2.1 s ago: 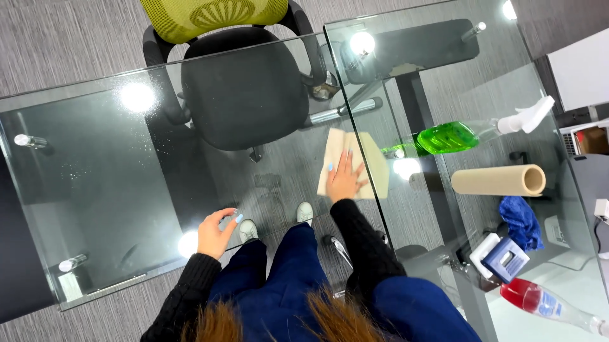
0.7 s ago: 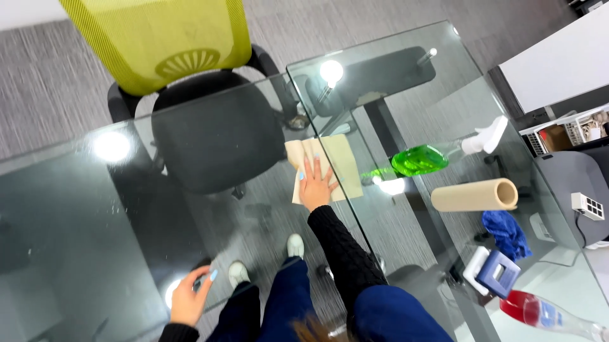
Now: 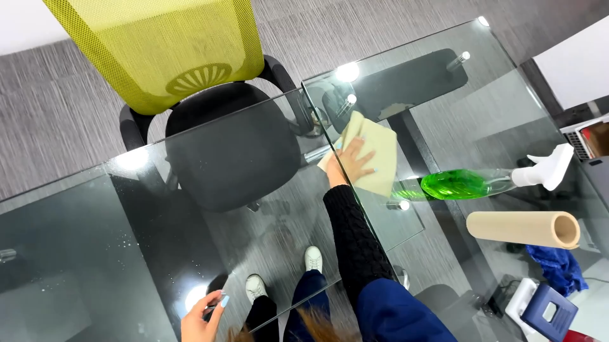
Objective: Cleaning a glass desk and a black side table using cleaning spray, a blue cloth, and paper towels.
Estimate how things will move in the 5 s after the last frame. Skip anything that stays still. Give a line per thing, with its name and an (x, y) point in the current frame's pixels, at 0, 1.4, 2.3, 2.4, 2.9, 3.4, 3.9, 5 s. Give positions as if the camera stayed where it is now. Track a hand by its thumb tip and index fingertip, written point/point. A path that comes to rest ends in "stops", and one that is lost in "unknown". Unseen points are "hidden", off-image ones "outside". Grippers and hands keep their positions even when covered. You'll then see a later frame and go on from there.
beige paper towel sheet: (364, 155) (337, 153) (323, 101) (307, 112) (299, 211) (342, 148) (247, 158) (306, 136)
left hand: (224, 302)/(220, 292) (223, 283)/(221, 272) (217, 263)/(214, 251) (218, 265)/(214, 254) (232, 271)/(229, 259) (228, 278)/(224, 266) (224, 274)/(221, 263) (314, 139)/(313, 136)
right hand: (338, 150)/(359, 137) (307, 159)/(318, 142) (303, 103)/(327, 93) (286, 120)/(302, 103) (276, 233)/(281, 206) (316, 151)/(338, 134) (231, 182)/(231, 155) (307, 157)/(304, 156)

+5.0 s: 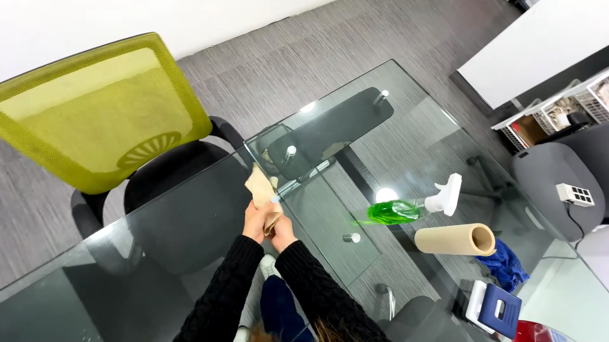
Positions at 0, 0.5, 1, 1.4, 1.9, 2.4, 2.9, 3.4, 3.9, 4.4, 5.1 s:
beige paper towel sheet: (264, 193) (265, 172) (266, 149) (286, 173) (280, 171) (270, 157) (275, 167) (302, 207) (345, 282) (325, 299) (269, 318)
left hand: (267, 198)/(268, 193) (240, 168)/(264, 165) (244, 147)/(264, 141) (263, 170)/(282, 166) (244, 161)/(277, 156) (235, 150)/(266, 141) (244, 168)/(271, 160) (273, 207)/(297, 201) (318, 269)/(343, 267) (314, 313)/(320, 299) (229, 338)/(226, 323)
right hand: (271, 211)/(269, 210) (272, 219)/(269, 212) (277, 190)/(277, 180) (285, 200)/(280, 196) (287, 203)/(283, 198) (291, 204)/(286, 200) (291, 217)/(286, 213) (300, 271)/(296, 263) outside/(333, 340) (331, 323)/(340, 304) (314, 315)/(304, 303)

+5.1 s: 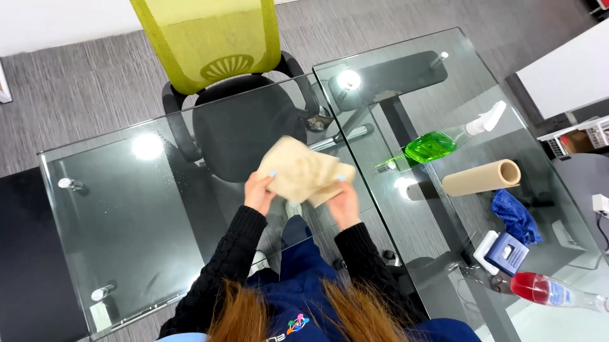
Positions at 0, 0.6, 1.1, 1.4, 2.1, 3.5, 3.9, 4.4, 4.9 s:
beige paper towel sheet: (304, 173) (293, 197) (334, 190) (337, 159) (239, 229) (181, 234) (105, 238) (48, 330) (85, 312)
left hand: (272, 174)/(270, 168) (217, 207)/(218, 205) (222, 201)/(225, 203) (214, 213)/(217, 212) (170, 238)/(175, 235) (92, 335)/(108, 320) outside outside outside
right hand: (338, 181)/(331, 174) (283, 210)/(288, 193) (312, 189)/(328, 173) (315, 164)/(329, 145) (236, 251)/(225, 232) (177, 252)/(169, 232) (103, 258)/(87, 238) outside (96, 328)/(72, 317)

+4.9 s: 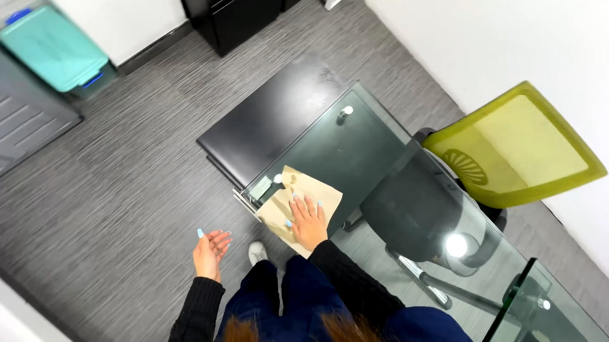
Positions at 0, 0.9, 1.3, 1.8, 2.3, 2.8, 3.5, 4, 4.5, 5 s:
beige paper towel sheet: (299, 208) (335, 139) (330, 208) (327, 172) (338, 150) (370, 177) (348, 127) (375, 155) (344, 147) (354, 155)
left hand: (199, 231)/(220, 232) (203, 194)/(219, 200) (201, 172)/(216, 184) (222, 174)/(233, 185) (226, 180)/(236, 187) (257, 167)/(269, 176) (235, 173)/(247, 182) (237, 176)/(250, 184) (253, 179)/(265, 187) (248, 177)/(259, 187)
right hand: (289, 222)/(292, 201) (318, 144)/(332, 128) (311, 214)/(320, 196) (313, 179)/(322, 162) (329, 156)/(336, 140) (353, 178)/(369, 163) (332, 119)/(346, 108) (363, 149)/(376, 140) (331, 142)/(340, 130) (344, 145)/(361, 138)

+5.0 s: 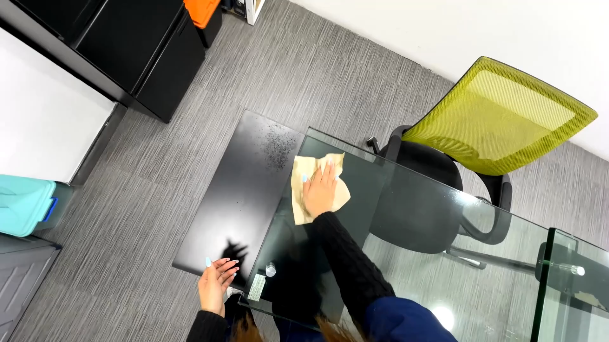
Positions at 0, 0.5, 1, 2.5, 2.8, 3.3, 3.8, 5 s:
beige paper towel sheet: (319, 186) (314, 191) (314, 171) (312, 143) (302, 181) (355, 192) (371, 181) (372, 164)
left hand: (208, 260)/(227, 260) (209, 257)/(229, 256) (211, 260)/(229, 260) (195, 284)/(212, 280) (201, 281)/(218, 277) (227, 278)/(242, 275) (238, 265)/(252, 266) (280, 249)/(282, 239)
right hand: (305, 179)/(321, 164) (299, 191)/(296, 176) (301, 164)/(311, 149) (296, 138)/(306, 120) (282, 180)/(286, 161) (334, 186)/(343, 168) (355, 177)/(360, 159) (352, 158)/(364, 140)

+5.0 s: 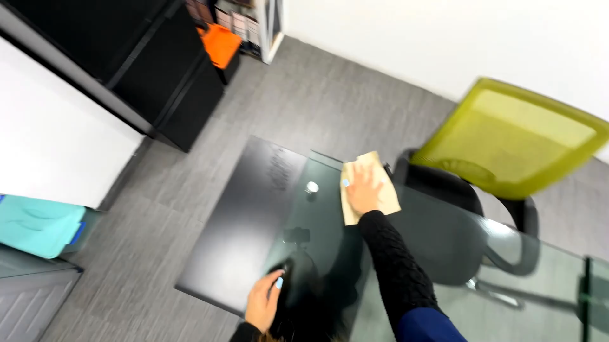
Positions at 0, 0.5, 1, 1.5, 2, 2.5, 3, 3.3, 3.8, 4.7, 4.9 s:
beige paper towel sheet: (367, 188) (335, 198) (371, 201) (482, 239) (566, 285) (415, 222) (358, 250) (417, 288) (482, 283) (390, 309) (409, 267)
left hand: (278, 282)/(280, 271) (271, 262)/(274, 254) (326, 281)/(327, 275) (394, 297)/(395, 294) (420, 301)/(422, 297) (361, 298)/(362, 291) (303, 287)/(307, 280) (342, 292)/(346, 286) (383, 313)/(385, 306) (294, 299)/(297, 290) (296, 300)/(299, 291)
right hand: (347, 184)/(357, 165) (312, 198)/(315, 180) (348, 197)/(355, 177) (464, 224)/(477, 212) (558, 263)/(579, 264) (401, 209)/(418, 196) (337, 255)/(344, 236) (393, 283)/(406, 264) (456, 269)/(483, 258) (367, 308)/(381, 290) (386, 260)/(403, 243)

